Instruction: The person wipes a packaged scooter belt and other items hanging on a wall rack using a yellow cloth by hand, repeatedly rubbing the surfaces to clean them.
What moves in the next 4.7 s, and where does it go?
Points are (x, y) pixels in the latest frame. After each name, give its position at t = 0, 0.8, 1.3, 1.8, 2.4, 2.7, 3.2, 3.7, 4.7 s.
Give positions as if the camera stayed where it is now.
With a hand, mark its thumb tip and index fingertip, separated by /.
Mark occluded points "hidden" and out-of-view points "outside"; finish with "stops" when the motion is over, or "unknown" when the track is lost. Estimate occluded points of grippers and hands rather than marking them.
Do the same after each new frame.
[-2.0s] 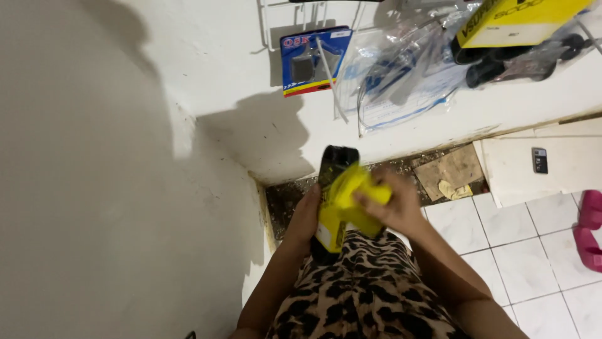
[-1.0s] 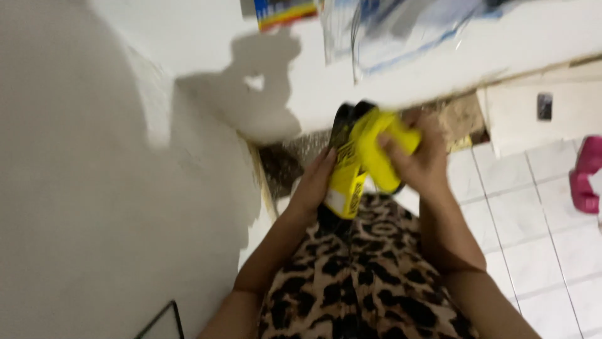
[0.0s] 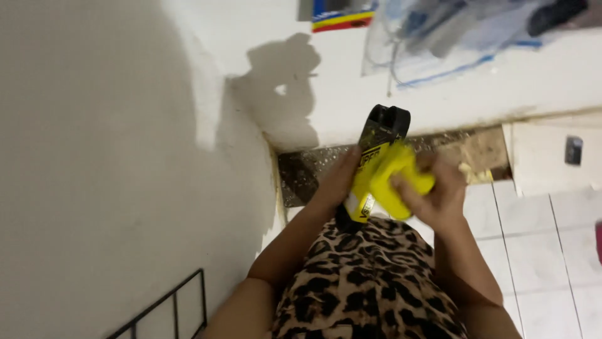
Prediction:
scooter belt in yellow and black sleeve: (370, 168) (356, 166) (345, 160) (345, 157) (355, 171) (346, 164) (363, 200) (365, 204) (363, 210)
yellow cloth: (397, 179) (390, 159) (354, 199) (349, 211) (389, 159) (351, 211) (417, 183) (426, 161) (420, 186)
left hand: (364, 148)/(362, 146) (355, 139)/(364, 148) (345, 138)/(352, 141) (339, 135)/(343, 134) (352, 144)/(350, 138) (343, 143)/(344, 137) (360, 184)/(372, 165) (365, 188)/(378, 169) (363, 192)/(376, 178)
right hand: (392, 184)/(412, 172) (383, 164)/(403, 145) (362, 194)/(376, 183) (349, 202)/(362, 196) (385, 158)/(404, 148) (357, 211)/(370, 202) (418, 165)/(430, 162) (426, 155)/(446, 153) (417, 189)/(432, 187)

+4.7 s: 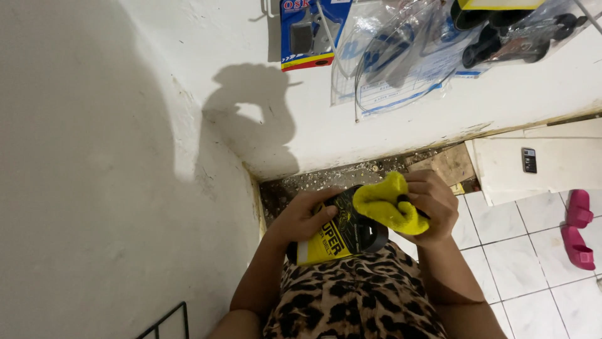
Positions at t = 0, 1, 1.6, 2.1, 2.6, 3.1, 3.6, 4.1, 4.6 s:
scooter belt in yellow and black sleeve: (339, 230) (343, 250) (348, 248) (343, 238) (340, 227) (343, 205) stops
yellow cloth: (389, 203) (383, 212) (369, 201) (396, 208) (399, 210) (385, 204) (380, 184) (369, 175) (360, 185)
left hand: (337, 213)/(349, 198) (347, 231)/(349, 224) (352, 228)/(346, 220) (347, 216)/(342, 213) (342, 204)/(341, 210) (334, 177)/(344, 186) (341, 180)/(351, 185) (339, 178)/(349, 185) (333, 180)/(348, 189)
right hand: (387, 207)/(401, 204) (373, 199)/(364, 187) (358, 185)/(351, 183) (389, 211)/(391, 191) (392, 221)/(406, 203) (376, 221)/(394, 203) (379, 186)/(406, 173) (367, 186)/(365, 161) (353, 198)/(354, 172)

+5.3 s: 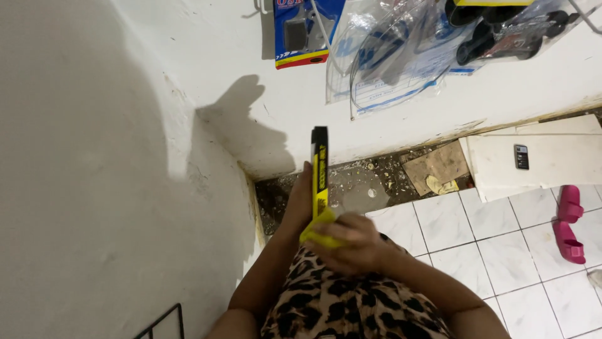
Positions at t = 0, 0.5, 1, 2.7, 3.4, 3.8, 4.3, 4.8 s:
scooter belt in yellow and black sleeve: (321, 186) (320, 189) (327, 187) (329, 201) (326, 189) (333, 208) (338, 209) (330, 192)
yellow cloth: (321, 233) (319, 238) (330, 219) (358, 178) (325, 227) (359, 178) (363, 184) (330, 223)
left hand: (313, 161)/(324, 170) (312, 159)/(321, 170) (311, 169)/(328, 174) (328, 171)/(332, 175) (315, 169)/(327, 177) (334, 177)/(345, 188) (338, 179)/(343, 177) (329, 170)/(329, 169)
right hand: (318, 244)/(312, 240) (320, 243)/(317, 238) (326, 235)/(315, 225) (347, 180)/(347, 168) (319, 243)/(317, 234) (352, 180)/(349, 172) (364, 198)/(368, 189) (327, 231)/(334, 221)

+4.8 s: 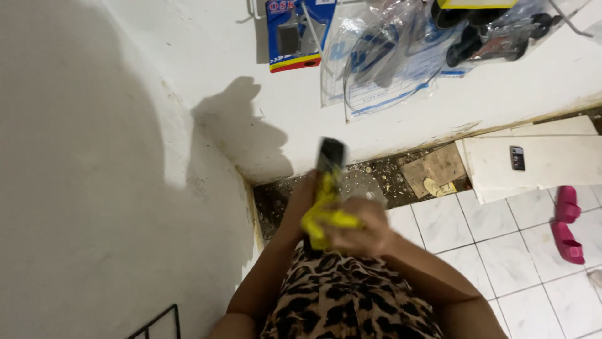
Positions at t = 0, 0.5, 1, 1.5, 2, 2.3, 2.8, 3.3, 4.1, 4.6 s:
scooter belt in yellow and black sleeve: (325, 192) (322, 192) (313, 196) (324, 202) (333, 217) (331, 212) (341, 212) (350, 205) (340, 190) (334, 191)
yellow cloth: (325, 222) (318, 231) (309, 250) (331, 207) (359, 182) (364, 179) (385, 183) (414, 186) (383, 188) (352, 177)
left hand: (323, 170)/(324, 170) (314, 175)/(329, 185) (304, 170)/(327, 186) (324, 175)/(328, 177) (331, 184)/(344, 186) (337, 184)/(338, 184) (337, 186)/(341, 187) (338, 182)/(343, 190) (316, 172)/(348, 174) (312, 187)/(335, 185)
right hand: (323, 230)/(329, 220) (310, 236)/(318, 223) (306, 259)/(299, 252) (325, 207)/(328, 200) (356, 186)/(356, 179) (367, 162)/(362, 158) (372, 164)/(362, 156) (393, 175)/(387, 167) (388, 169)/(386, 167) (342, 183)/(342, 175)

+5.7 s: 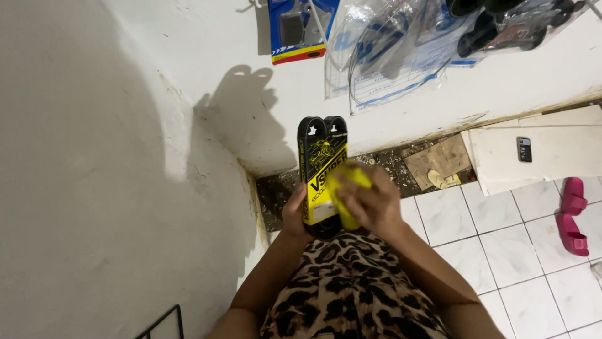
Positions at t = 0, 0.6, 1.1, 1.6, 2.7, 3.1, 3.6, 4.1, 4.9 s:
scooter belt in yellow and black sleeve: (324, 177) (332, 178) (340, 180) (338, 185) (342, 195) (344, 198) (350, 197) (345, 192) (346, 192)
yellow cloth: (348, 190) (327, 217) (335, 207) (361, 174) (350, 191) (360, 181) (378, 170) (376, 171) (390, 172)
left hand: (301, 187)/(322, 181) (308, 190)/(326, 185) (313, 190)/(328, 180) (314, 189)/(326, 171) (327, 195)/(336, 172) (330, 198)/(341, 174) (333, 199)/(344, 174) (324, 192)/(334, 171) (326, 197)/(331, 169)
right hand: (329, 194)/(334, 189) (314, 222)/(316, 221) (335, 216)/(335, 219) (355, 176)/(355, 170) (346, 190)/(352, 189) (353, 179)/(363, 183) (371, 163)/(381, 170) (371, 164)/(379, 166) (382, 164)/(392, 172)

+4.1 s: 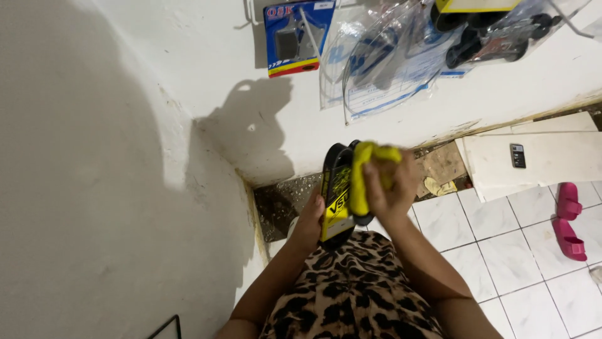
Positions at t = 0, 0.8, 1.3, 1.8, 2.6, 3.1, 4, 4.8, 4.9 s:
yellow cloth: (369, 174) (382, 175) (363, 189) (340, 207) (363, 181) (362, 188) (380, 182) (356, 203) (389, 180)
left hand: (319, 197)/(328, 176) (321, 201)/(325, 174) (322, 207)/(320, 178) (317, 200)/(315, 179) (314, 200)/(316, 172) (321, 194)/(321, 170) (329, 204)/(339, 173) (314, 192)/(330, 167) (325, 206)/(342, 177)
right hand: (363, 167)/(371, 169) (373, 167)/(384, 175) (349, 186)/(359, 190) (358, 205)/(354, 200) (356, 175)/(366, 182) (349, 183)/(360, 185) (372, 174)/(380, 176) (343, 204)/(349, 210) (376, 179)/(387, 190)

